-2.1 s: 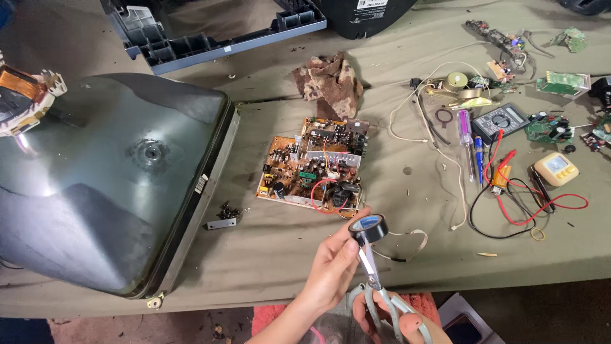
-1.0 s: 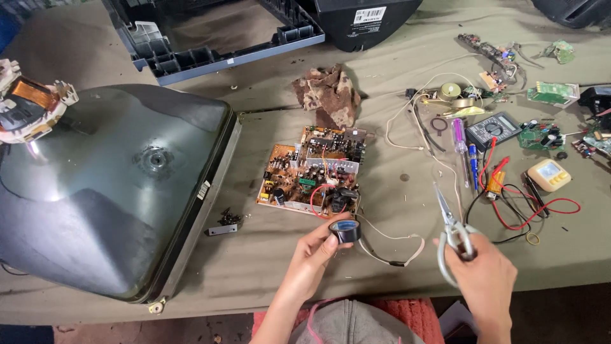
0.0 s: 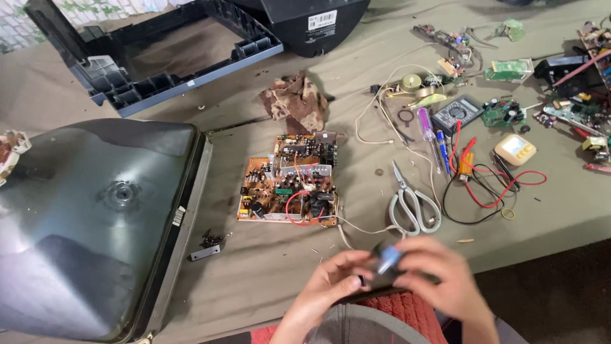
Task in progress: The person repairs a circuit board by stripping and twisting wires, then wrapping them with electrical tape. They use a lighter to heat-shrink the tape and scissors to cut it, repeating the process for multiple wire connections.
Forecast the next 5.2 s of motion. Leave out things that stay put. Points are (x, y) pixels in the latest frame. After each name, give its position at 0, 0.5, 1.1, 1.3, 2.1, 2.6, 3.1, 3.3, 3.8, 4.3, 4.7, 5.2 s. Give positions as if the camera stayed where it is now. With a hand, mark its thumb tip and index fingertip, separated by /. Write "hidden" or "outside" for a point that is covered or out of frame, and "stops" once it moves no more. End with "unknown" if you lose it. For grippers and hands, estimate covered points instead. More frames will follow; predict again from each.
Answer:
roll of black electrical tape: (386, 261) (468, 194) stops
white wire attached to circuit board: (397, 232) (397, 232) (397, 232) (397, 232) (301, 279) (319, 295) (325, 286) stops
short strip of black tape: (363, 281) (371, 280) (383, 278) (385, 283) (354, 279) (338, 277) (328, 275) stops
left hand: (359, 281)/(370, 257) (403, 287)/(404, 244) (375, 274)/(360, 221) (377, 286)/(349, 222) (284, 274)/(314, 264) (316, 304)/(327, 265) (331, 296)/(317, 253) stops
right hand: (397, 280)/(397, 269) (450, 220)/(460, 197) (380, 285)/(370, 264) (384, 291)/(373, 281) (368, 281)/(359, 294) (346, 271)/(336, 275) (335, 269)/(337, 292) (334, 273)/(336, 295) (338, 270)/(326, 281) (334, 273)/(333, 295) (335, 274)/(340, 298) (335, 272)/(330, 299)

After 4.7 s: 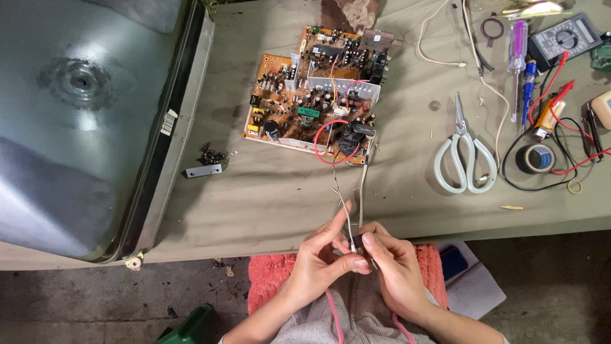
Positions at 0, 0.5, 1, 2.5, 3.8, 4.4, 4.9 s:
left hand: (363, 262)/(348, 209) (358, 263)/(345, 209) (362, 258)/(345, 204) (366, 260)/(351, 204) (355, 258)/(345, 202) (351, 256)/(337, 207) (348, 255)/(337, 209)
right hand: (367, 238)/(367, 265) (373, 243)/(357, 269) (358, 257)/(349, 247) (352, 249)/(361, 254) (366, 253)/(377, 260) (352, 255)/(369, 267) (341, 252)/(352, 254)

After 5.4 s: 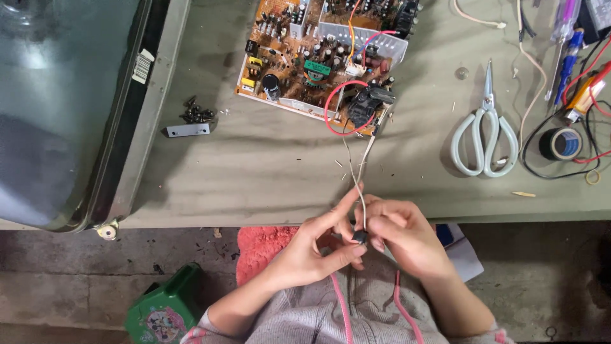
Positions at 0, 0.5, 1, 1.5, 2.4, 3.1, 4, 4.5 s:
white wire attached to circuit board: (362, 234) (358, 235) (358, 237) (355, 235) (369, 217) (352, 216) (352, 233) (333, 231)
short strip of black tape: (359, 236) (358, 228) (361, 228) (363, 225) (368, 215) (358, 215) (351, 236) (334, 232)
left hand: (362, 250)/(359, 191) (355, 234)/(351, 231) (354, 227)/(347, 231) (360, 221)/(356, 226) (358, 228)/(356, 214) (351, 219)/(351, 210) (345, 235)/(345, 238) (323, 231)/(330, 232)
right hand: (369, 221)/(361, 232) (365, 224)/(365, 224) (372, 216)/(370, 225) (371, 214)/(369, 220) (387, 211)/(384, 214) (367, 216)/(381, 203) (376, 213)/(371, 217) (343, 225)/(343, 218)

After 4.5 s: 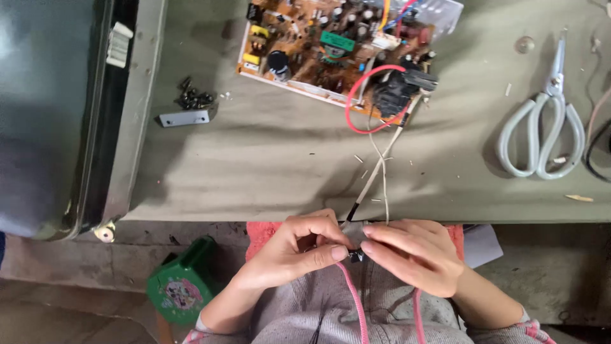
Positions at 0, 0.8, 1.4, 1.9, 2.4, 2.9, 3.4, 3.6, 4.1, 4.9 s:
white wire attached to circuit board: (354, 253) (370, 250) (357, 236) (354, 236) (365, 236) (373, 239) (380, 241) (384, 239) (382, 238) (384, 243)
short strip of black tape: (355, 255) (370, 252) (368, 243) (367, 235) (372, 237) (378, 239) (384, 241) (385, 239) hidden hidden
left hand: (343, 253)/(350, 252) (351, 260)/(359, 250) (353, 237)/(340, 244) (353, 243)/(358, 232) (360, 238)/(360, 236) (368, 239)/(356, 247) (367, 246)/(374, 233) (374, 241)/(379, 234) (376, 242)/(372, 237) (377, 251)/(370, 244)
right hand: (367, 246)/(367, 240) (376, 248)/(377, 240) (377, 247)/(364, 240) (375, 240)/(374, 230) (383, 240)/(376, 235) (388, 237)/(384, 237) (398, 242)/(394, 235) (394, 243)/(391, 236) (389, 237)/(399, 240) (395, 271)/(402, 275)

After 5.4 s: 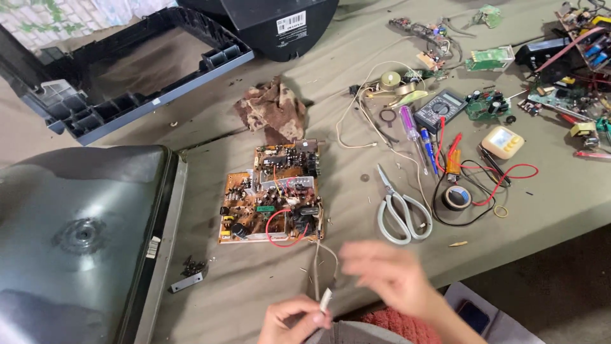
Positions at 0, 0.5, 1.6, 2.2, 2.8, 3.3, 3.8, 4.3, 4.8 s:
orange lighter: (453, 164) (450, 157) (358, 245) (327, 292) (334, 273) (336, 274) (338, 278) (345, 269) (348, 272)
white wire attached to circuit board: (326, 299) (310, 260) (288, 254) (297, 257) (316, 266) (320, 269) (320, 269) (323, 268) (317, 269)
short strip of black tape: (332, 286) (319, 244) (299, 240) (308, 244) (329, 252) (333, 253) (331, 254) (334, 255) (327, 254)
left hand: (327, 316)/(330, 314) (307, 277)/(314, 271) (281, 271)/(292, 265) (293, 274)/(299, 283) (310, 283)/(309, 289) (315, 284)/(311, 292) (314, 285)/(312, 293) (316, 283)/(314, 291) (312, 283)/(308, 292)
right hand: (363, 276)/(345, 271) (440, 168)/(458, 166) (365, 253)/(351, 242) (328, 288)/(320, 307) (333, 255)/(343, 289) (336, 262)/(347, 290) (336, 264)/(342, 294) (343, 256)/(349, 284) (358, 255)/(337, 282)

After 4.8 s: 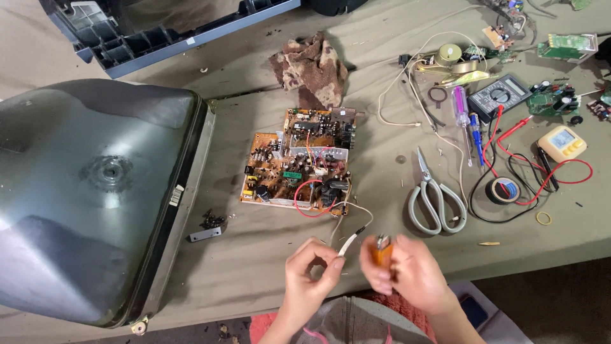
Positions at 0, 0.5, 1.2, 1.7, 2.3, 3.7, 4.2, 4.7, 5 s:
orange lighter: (383, 253) (393, 234) (400, 237) (403, 240) (396, 242) (372, 257) (386, 242) (394, 235) (395, 234)
white wire attached to circuit board: (347, 245) (367, 261) (360, 254) (360, 257) (363, 262) (359, 248) (355, 245) (363, 254) (358, 251)
short strip of black tape: (360, 231) (374, 248) hidden hidden hidden hidden (369, 234) stops
left hand: (340, 258)/(335, 266) (357, 272)/(348, 280) (337, 260)/(344, 262) (344, 263)/(341, 272) (355, 274)/(345, 283) (345, 261)/(346, 270) (340, 257)/(340, 268) (351, 267)/(346, 275) (349, 266)/(344, 270)
right hand: (397, 238)/(368, 262) (377, 241)/(368, 246) (373, 244)/(371, 248) (382, 243)/(374, 247) (371, 250)/(382, 249) (375, 239)/(359, 270) (404, 229)/(362, 240) (379, 240)/(371, 239) (378, 245)/(369, 243)

